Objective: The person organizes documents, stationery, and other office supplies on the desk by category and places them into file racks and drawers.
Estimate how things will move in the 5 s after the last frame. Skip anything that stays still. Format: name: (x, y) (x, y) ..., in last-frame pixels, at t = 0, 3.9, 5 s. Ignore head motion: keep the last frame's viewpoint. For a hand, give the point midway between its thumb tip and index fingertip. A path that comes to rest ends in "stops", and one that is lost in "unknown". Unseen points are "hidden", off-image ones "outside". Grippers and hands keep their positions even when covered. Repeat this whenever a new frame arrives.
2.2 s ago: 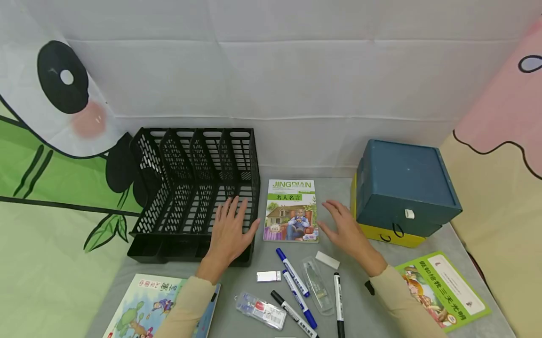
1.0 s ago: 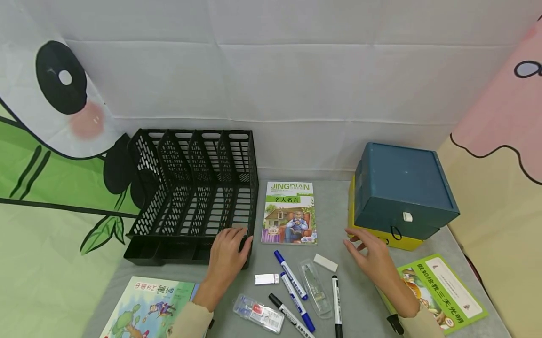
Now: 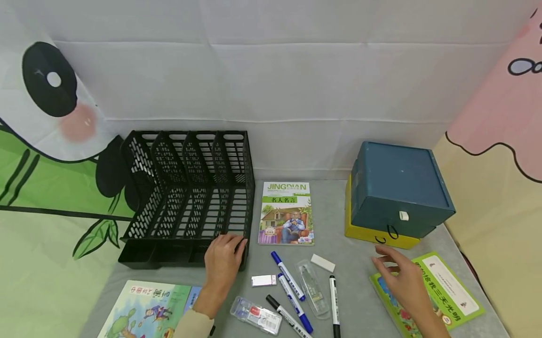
right hand: (365, 253) outside unknown

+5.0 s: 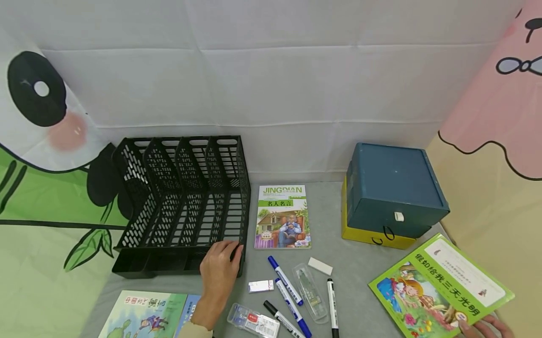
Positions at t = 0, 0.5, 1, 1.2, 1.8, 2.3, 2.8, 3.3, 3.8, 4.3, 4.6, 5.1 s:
green illustrated storybook: hidden hidden hidden (411, 265) (376, 246) (350, 235) (327, 228) (315, 226) (308, 223) (300, 221) (297, 217) (282, 211)
left hand: (233, 245) (235, 243) (241, 239) (243, 238) (257, 235) (268, 231) (276, 226) (275, 227) (271, 228) (266, 230) (263, 231) (250, 229)

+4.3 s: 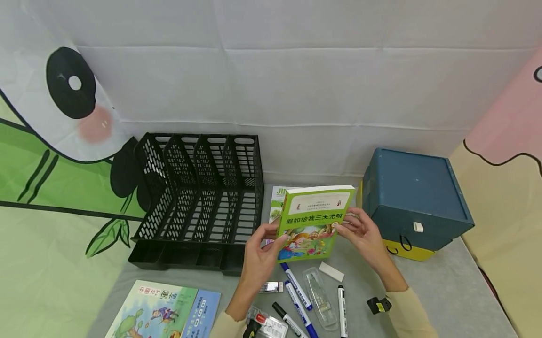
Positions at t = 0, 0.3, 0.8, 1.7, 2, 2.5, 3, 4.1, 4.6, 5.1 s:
green illustrated storybook: (313, 224) (310, 220) (295, 214) (246, 196) (226, 193) (212, 193) (222, 192) (230, 184) (231, 184) (235, 185)
left hand: (278, 232) (276, 232) (262, 229) (222, 222) (206, 223) (197, 223) (207, 216) (218, 202) (221, 201) (223, 203)
right hand: (332, 220) (328, 218) (323, 217) (322, 216) (321, 217) (319, 218) (315, 223) stops

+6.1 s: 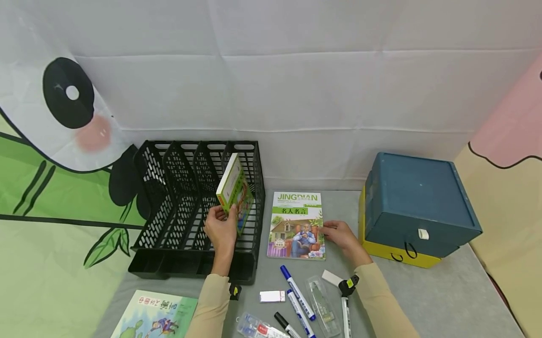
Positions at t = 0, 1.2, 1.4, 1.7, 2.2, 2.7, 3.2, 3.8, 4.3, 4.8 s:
left hand: (223, 206) (220, 209) (219, 210) (219, 213) (222, 217) (231, 222) (243, 229) (255, 234) (255, 238) (257, 243)
right hand: (313, 226) (310, 228) (310, 226) (310, 224) (313, 222) (316, 221) (323, 223) (330, 230) (327, 237) (324, 233)

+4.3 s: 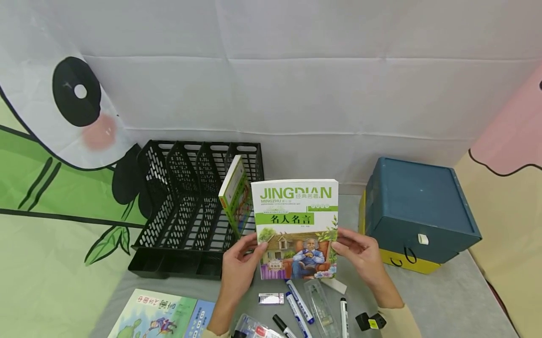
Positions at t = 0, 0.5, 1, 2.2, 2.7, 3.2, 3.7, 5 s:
white and green JINGDIAN book: (296, 229) (294, 231) (292, 232) (257, 218) (231, 210) (216, 206) (212, 204) (233, 193)
left hand: (256, 238) (257, 244) (255, 249) (229, 249) (212, 246) (202, 242) (199, 236) (220, 215)
right hand: (327, 239) (324, 235) (319, 231) (309, 223) (306, 225) (295, 232) (285, 236) (257, 235)

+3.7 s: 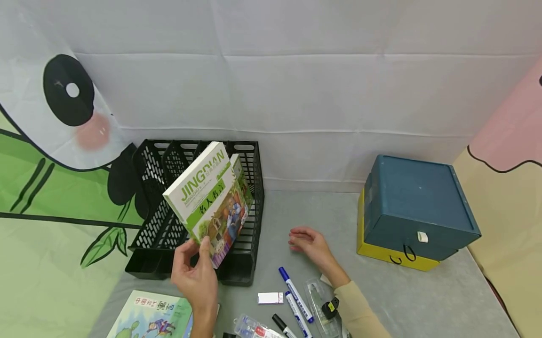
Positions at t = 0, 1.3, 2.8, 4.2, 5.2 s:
white and green JINGDIAN book: (209, 204) (231, 193) (235, 191) stops
left hand: (197, 237) (218, 215) (228, 221) (225, 222) (205, 245)
right hand: (284, 235) (256, 234) (246, 234) stops

